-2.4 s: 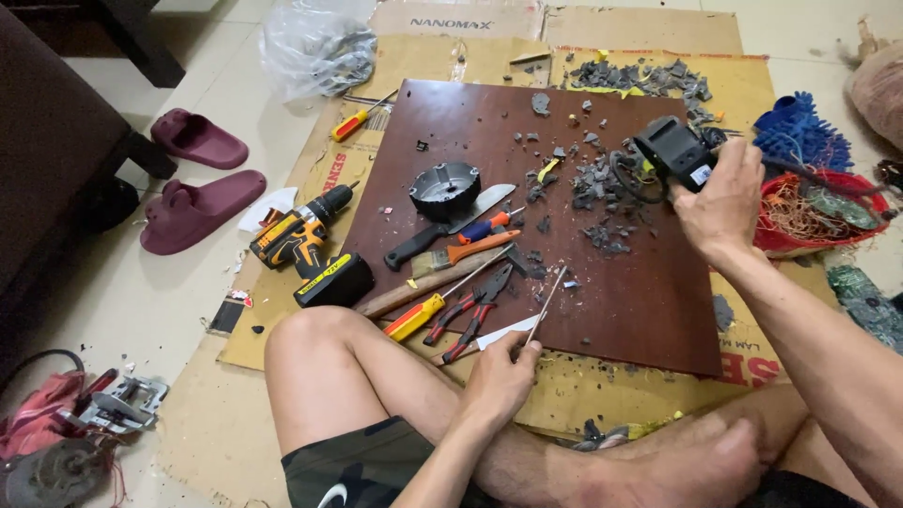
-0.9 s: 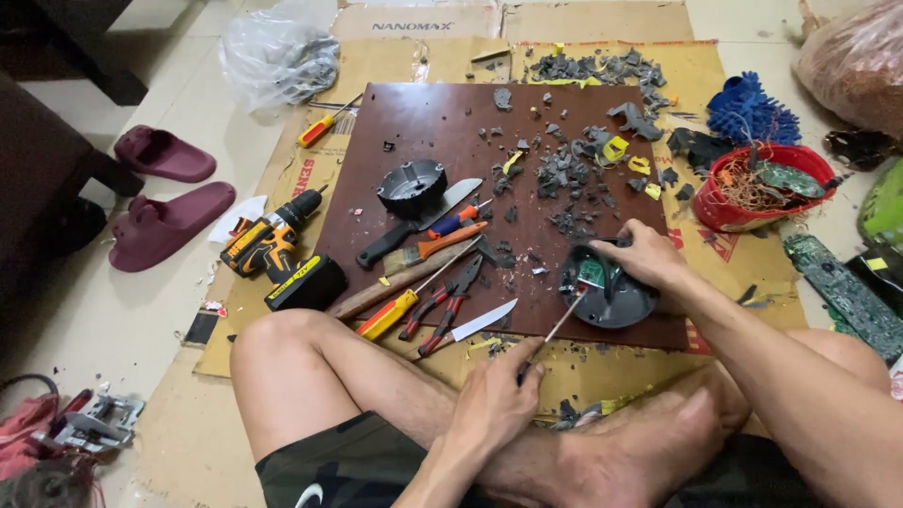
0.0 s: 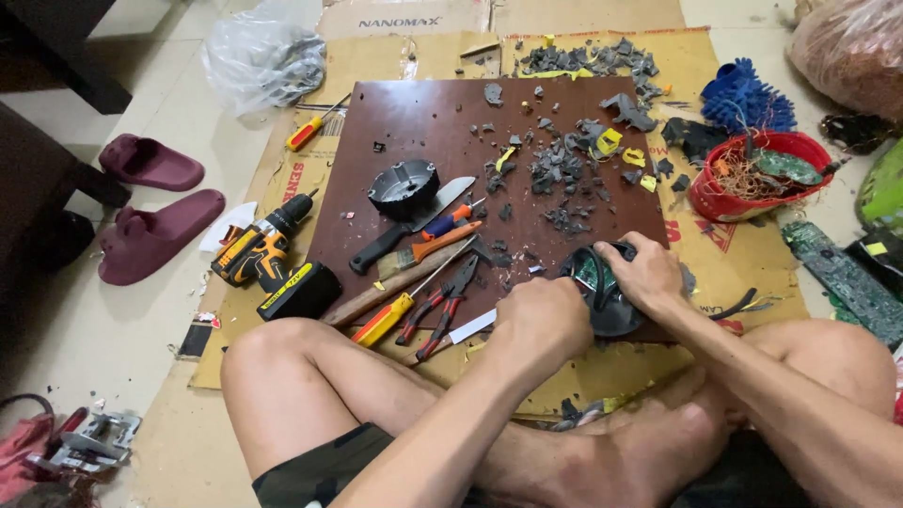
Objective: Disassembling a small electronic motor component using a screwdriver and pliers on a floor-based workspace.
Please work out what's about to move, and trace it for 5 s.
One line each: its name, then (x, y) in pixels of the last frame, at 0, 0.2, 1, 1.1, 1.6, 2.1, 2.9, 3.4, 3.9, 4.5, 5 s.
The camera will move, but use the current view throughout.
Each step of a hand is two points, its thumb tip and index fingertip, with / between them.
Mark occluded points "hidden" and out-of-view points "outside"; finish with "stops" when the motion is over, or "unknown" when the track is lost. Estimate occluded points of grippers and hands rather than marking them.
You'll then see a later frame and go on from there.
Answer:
long screwdriver with dark handle: (576, 282) (581, 283) (555, 311) (549, 315) (526, 316) (528, 312) (531, 307) (534, 309) (531, 311) (541, 307) (549, 304)
left hand: (565, 316)/(561, 325) (586, 318)/(584, 326) (555, 339)/(550, 318) (549, 340)/(550, 325) (513, 329)/(524, 331) (540, 308)/(537, 316) (523, 302)/(535, 302) (525, 322)/(538, 323) (523, 328)/(534, 323) (542, 306)/(538, 317) (537, 335)/(541, 301)
right hand: (601, 246)/(615, 247) (604, 248)/(617, 252) (621, 249)/(638, 270) (617, 240)/(637, 267) (580, 244)/(584, 259) (592, 244)/(594, 260) (595, 237)/(600, 255) (598, 241)/(598, 254) (598, 239)/(600, 257) (601, 244)/(598, 256) (607, 235)/(606, 251)

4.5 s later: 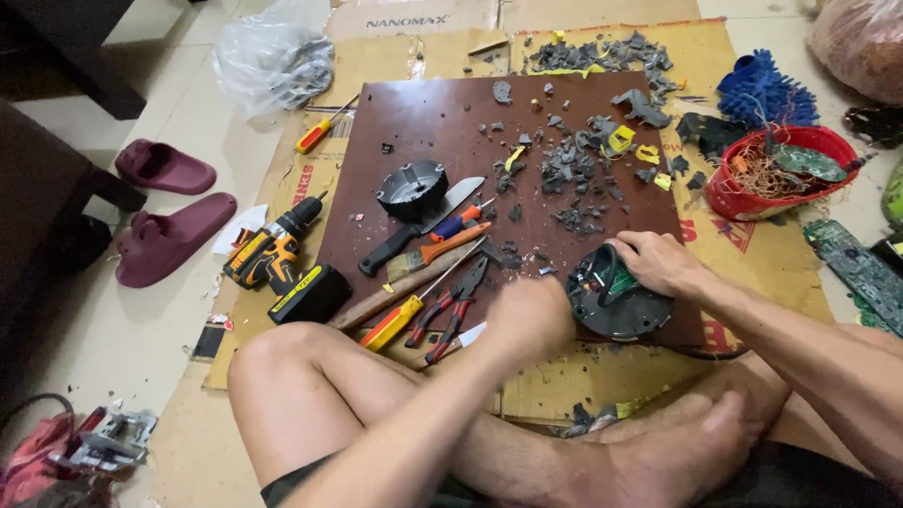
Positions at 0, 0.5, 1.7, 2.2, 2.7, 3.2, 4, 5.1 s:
long screwdriver with dark handle: (550, 312) (558, 309) (544, 308) (552, 326) (563, 327) (569, 342) (539, 332) (551, 326)
left hand: (550, 312)/(546, 323) (546, 341)/(549, 306) (532, 314)/(536, 320) (538, 332)/(549, 335) (548, 342)/(548, 344) (564, 399)/(562, 346) (525, 346)/(538, 346) (538, 355)/(548, 352)

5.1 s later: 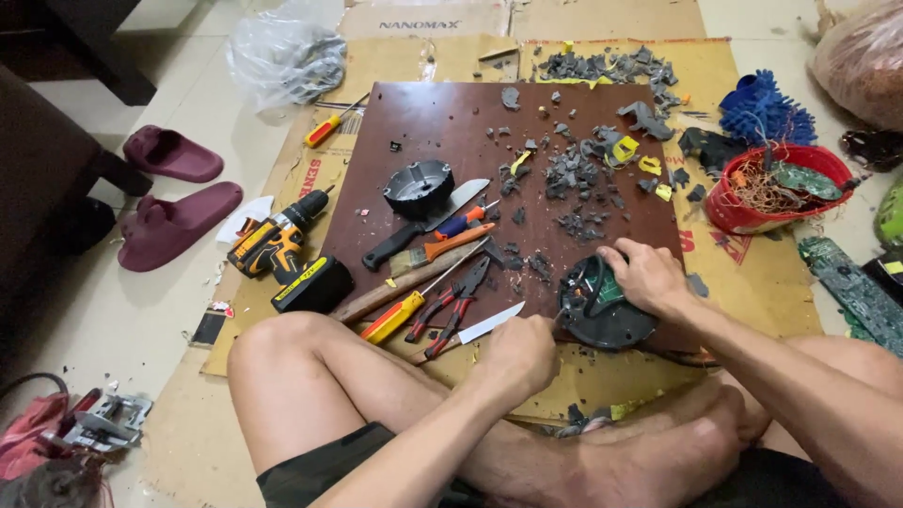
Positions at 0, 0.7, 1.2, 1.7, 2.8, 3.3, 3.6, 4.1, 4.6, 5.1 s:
long screwdriver with dark handle: (555, 322) (542, 319) (540, 304) (539, 310) (557, 314) (566, 314) (578, 316) (573, 308) (576, 305) (593, 315)
left hand: (541, 349)/(551, 348) (532, 337)/(548, 325) (523, 317)/(543, 314) (508, 322)/(510, 328) (541, 331)/(541, 336) (547, 327)/(562, 324) (570, 345)/(587, 334) (573, 335)/(576, 314) (563, 321)/(557, 326) (600, 354)/(588, 322)
right hand: (601, 251)/(603, 258) (608, 248)/(612, 261) (612, 252)/(614, 265) (611, 255)/(611, 272) (609, 257)/(613, 267) (607, 256)/(612, 268) (609, 253)/(616, 265) (613, 254)/(619, 270) (617, 252)/(622, 270) (612, 260)/(616, 277)

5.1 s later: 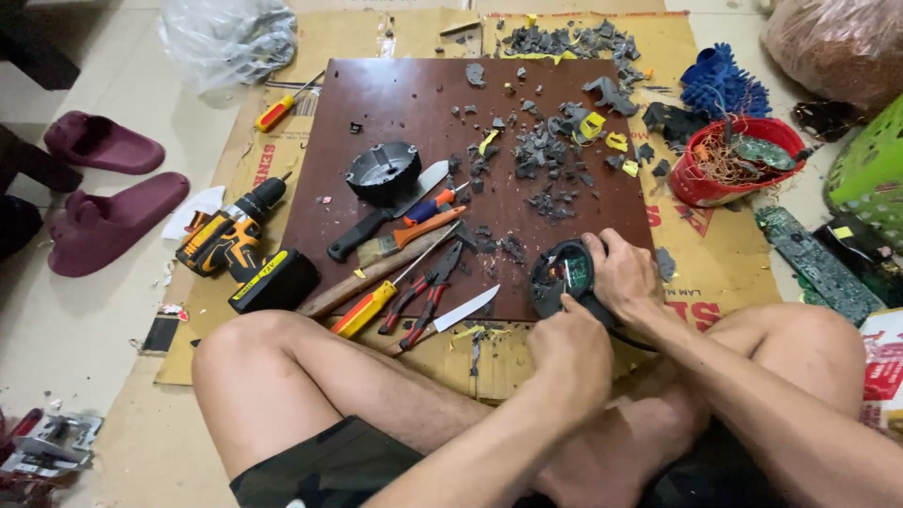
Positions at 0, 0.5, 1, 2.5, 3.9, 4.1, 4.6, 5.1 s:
long screwdriver with dark handle: (569, 294) (540, 292) (575, 293) (568, 306) (541, 326) (545, 328) (557, 335) (513, 282)
left hand: (576, 331)/(564, 300) (535, 311)/(535, 311) (607, 301)/(607, 305) (600, 348)/(566, 315) (528, 363)/(537, 340) (543, 356)/(540, 330) (547, 341)/(555, 328) (511, 304)/(515, 284)
right hand: (586, 238)/(590, 254) (585, 239)/(591, 255) (592, 228)/(590, 255) (590, 231)/(590, 252) (590, 228)/(592, 243) (598, 227)/(600, 242) (606, 224)/(606, 246) (598, 227)/(599, 238)

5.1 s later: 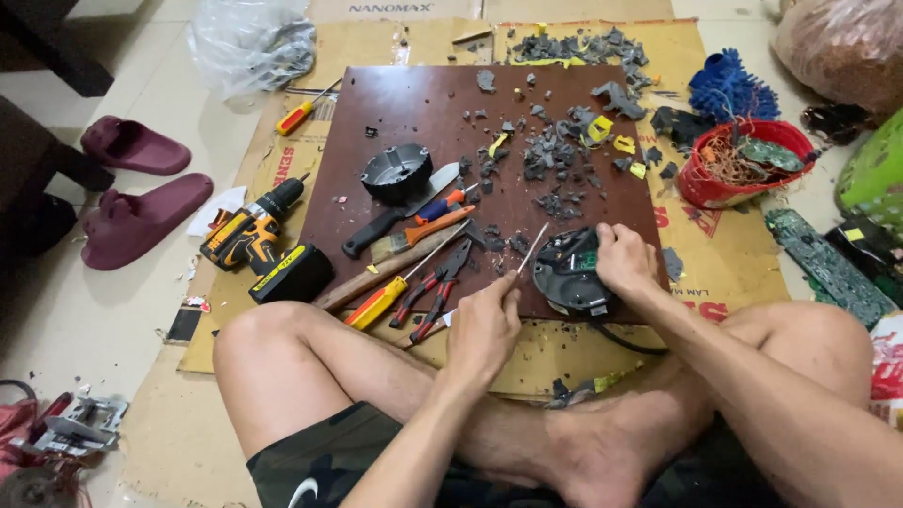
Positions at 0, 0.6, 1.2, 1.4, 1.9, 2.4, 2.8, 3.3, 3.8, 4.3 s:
long screwdriver with dark handle: (516, 274) (537, 322) (544, 284) (547, 278) (549, 321) (550, 302) (530, 297) stops
left hand: (514, 295)/(518, 277) (523, 336)/(537, 328) (526, 300)/(531, 317) (544, 313)/(547, 321) (542, 357)/(543, 324) (548, 319)/(552, 303) (526, 320)/(532, 301) (524, 318)/(530, 299) (526, 323)/(534, 301) (522, 329)/(531, 306)
right hand: (602, 224)/(604, 235) (589, 225)/(588, 245) (584, 225)/(584, 240) (580, 224)/(584, 235) (601, 220)/(606, 237) (601, 226)/(604, 241) (542, 282)/(565, 227) (634, 247)/(650, 246) (563, 244)/(606, 234) (587, 237)/(610, 239)

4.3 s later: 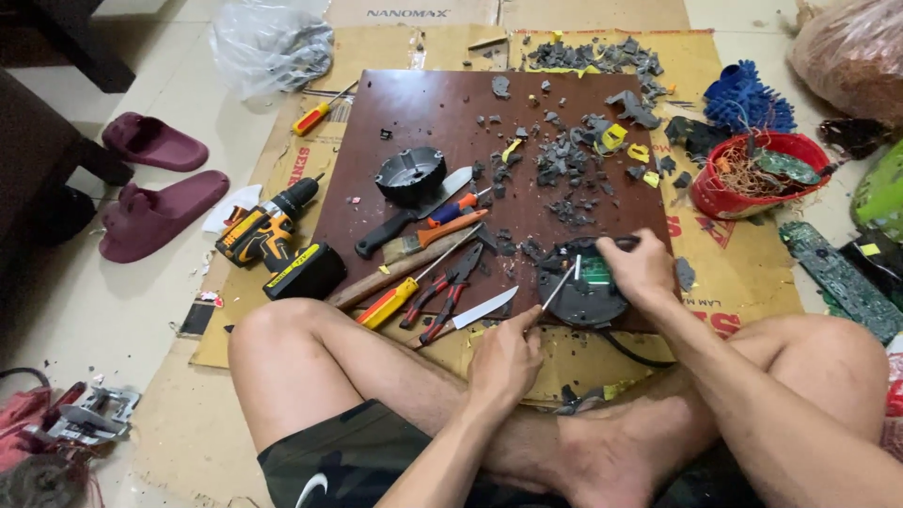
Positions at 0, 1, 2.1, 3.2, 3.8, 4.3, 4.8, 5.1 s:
long screwdriver with dark handle: (543, 308) (551, 315) (566, 314) (542, 269) (539, 298) (547, 308) (555, 317) (557, 320)
left hand: (533, 335)/(541, 312) (535, 337)/(551, 337) (553, 342)/(563, 320) (573, 288)/(551, 292) (520, 310)/(531, 321) (567, 273)/(560, 280) (536, 360)/(547, 322) (544, 358)/(551, 326)
right hand: (596, 246)/(619, 249) (591, 239)/(608, 242) (598, 237)/(628, 239) (598, 238)/(631, 250) (586, 242)/(614, 247) (575, 244)/(594, 242) stops

